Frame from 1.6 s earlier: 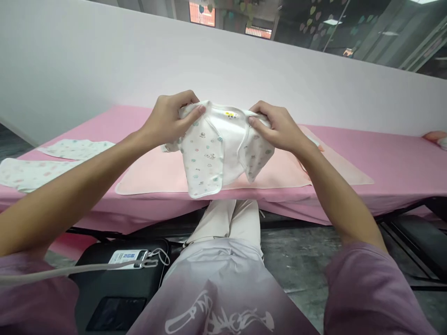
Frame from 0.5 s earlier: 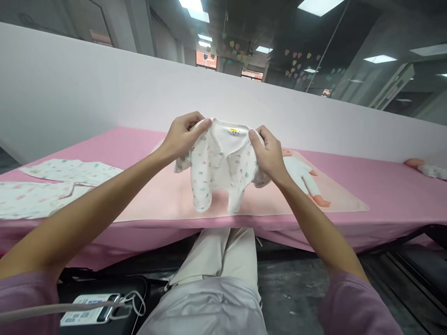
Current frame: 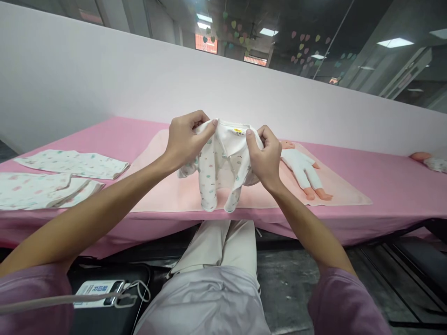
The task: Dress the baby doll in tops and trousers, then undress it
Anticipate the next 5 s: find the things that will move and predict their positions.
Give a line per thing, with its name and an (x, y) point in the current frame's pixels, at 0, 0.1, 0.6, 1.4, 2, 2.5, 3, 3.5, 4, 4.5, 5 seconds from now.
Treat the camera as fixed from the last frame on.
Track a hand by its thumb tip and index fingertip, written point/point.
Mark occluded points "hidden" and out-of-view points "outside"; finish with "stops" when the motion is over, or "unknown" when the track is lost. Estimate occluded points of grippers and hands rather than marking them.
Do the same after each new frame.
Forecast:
white baby top with green and grey print: (223, 163) (223, 164) (224, 158) (228, 168) (228, 172) (223, 170) (217, 163) (211, 175) (211, 181) (224, 170) (222, 175)
left hand: (216, 123)/(207, 133) (217, 124)/(207, 133) (216, 126)/(208, 133) (231, 128)/(217, 139) (241, 125)/(229, 135) (239, 127)/(225, 131) (228, 117)/(220, 125) (229, 125)/(225, 131) (236, 133)/(225, 127) (215, 174)/(206, 165) (218, 167)/(212, 156)
right hand: (246, 127)/(258, 146) (245, 127)/(257, 146) (244, 132)/(260, 145) (245, 128)/(254, 149) (230, 138)/(234, 144) (222, 174)/(222, 164) (218, 167)/(232, 142) (212, 173)/(212, 158) (213, 162)/(218, 155) (210, 149)/(224, 149) (207, 144)/(225, 147)

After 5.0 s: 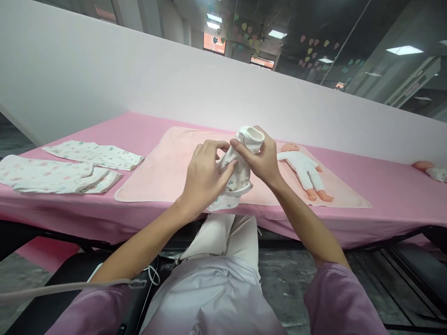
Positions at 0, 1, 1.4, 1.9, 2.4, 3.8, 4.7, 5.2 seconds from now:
white baby top with green and grey print: (239, 169) (253, 171) (252, 156) (255, 156) (265, 150) (252, 165) (241, 173) (240, 168)
left hand: (235, 162)/(231, 152) (239, 180)/(255, 166) (249, 189)/(263, 161) (266, 192)/(279, 149) (258, 197)/(273, 157) (250, 151)/(241, 154) (256, 150)/(241, 147) (257, 144)/(246, 143)
right hand: (231, 141)/(242, 145) (247, 154)/(244, 145) (261, 140)/(250, 136) (281, 115)/(261, 130) unknown

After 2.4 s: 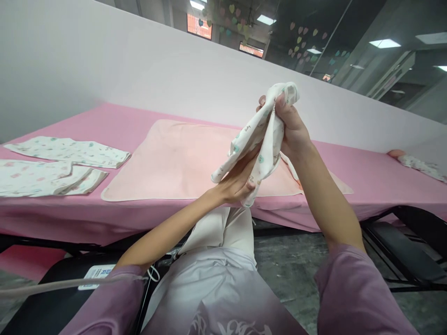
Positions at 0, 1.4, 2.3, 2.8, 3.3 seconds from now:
white baby top with green and grey print: (260, 141) (244, 156) (233, 165) (233, 161) (216, 154)
left hand: (255, 189)/(267, 148) (245, 143)/(235, 146) (250, 141)/(235, 139) (251, 136)/(240, 135) (228, 116)/(217, 126)

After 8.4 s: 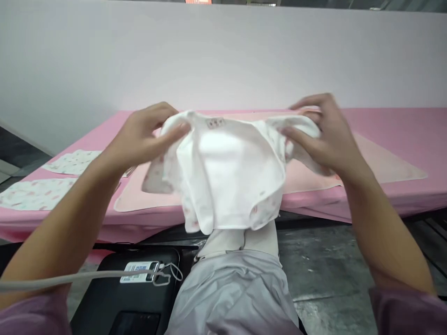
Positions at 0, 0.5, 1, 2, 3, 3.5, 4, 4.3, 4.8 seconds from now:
white baby top with pink print: (230, 169) (227, 160) (219, 147) (220, 146) (222, 144) (218, 149) stops
left hand: (188, 129)/(179, 138) (186, 151)/(176, 155) (174, 131)/(171, 134) (214, 136)/(208, 138) (207, 132)/(204, 133) (196, 137)/(195, 135) (227, 140)/(222, 140) stops
right hand: (281, 132)/(288, 115) (270, 145)/(274, 148) (266, 126)/(267, 129) (200, 156)/(207, 159) (202, 150)/(207, 154) (185, 165)/(179, 159) (224, 163)/(229, 161) (228, 154)/(233, 158) (221, 161)/(227, 161)

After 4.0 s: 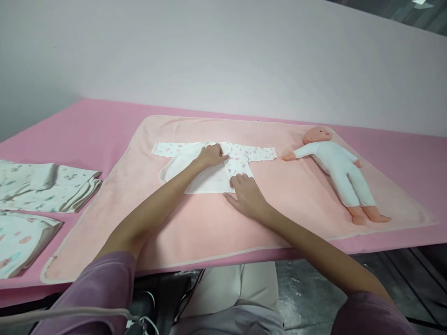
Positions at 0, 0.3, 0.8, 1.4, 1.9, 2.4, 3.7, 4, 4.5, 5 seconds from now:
baby doll: (335, 165) (335, 165) (335, 165) (335, 165) (335, 165) (335, 165) (340, 165) (329, 166) (230, 164) (222, 163)
left hand: (227, 157)/(221, 156) (226, 154)/(221, 154) (224, 153)/(218, 153) (243, 145)/(243, 148) (241, 155)/(237, 144) (241, 154)/(237, 144) (297, 157)/(292, 154) (291, 153)/(287, 149) (196, 146)/(189, 142) (191, 155)/(191, 144)
right hand: (224, 193)/(229, 189) (230, 182)/(235, 187) (219, 188)/(227, 189) (273, 172)/(277, 179) (250, 189)/(239, 179) (252, 201)/(240, 182) (342, 150)/(345, 155) (344, 148)/(353, 154) (264, 142)/(266, 141) (245, 150)/(245, 136)

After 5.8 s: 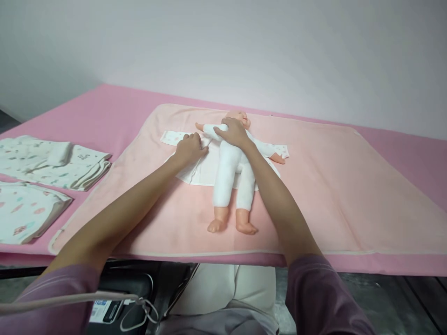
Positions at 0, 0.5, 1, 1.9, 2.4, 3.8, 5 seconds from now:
white baby top with pink print: (213, 160) (213, 161) (214, 160) (212, 159) (207, 155) (217, 158) (225, 156)
baby doll: (235, 158) (236, 161) (235, 161) (228, 160) (230, 162) stops
left hand: (207, 149)/(202, 144) (197, 134)/(195, 139) (193, 129)/(191, 133) (203, 129)/(197, 130) (263, 146)/(259, 142) (256, 137)/(248, 136) (213, 147)/(210, 146)
right hand: (214, 128)/(219, 132) (219, 130)/(231, 129) (220, 137)/(231, 132) (226, 129)/(224, 129) (249, 160)/(245, 156) (271, 140)/(274, 144) (248, 147)/(254, 150)

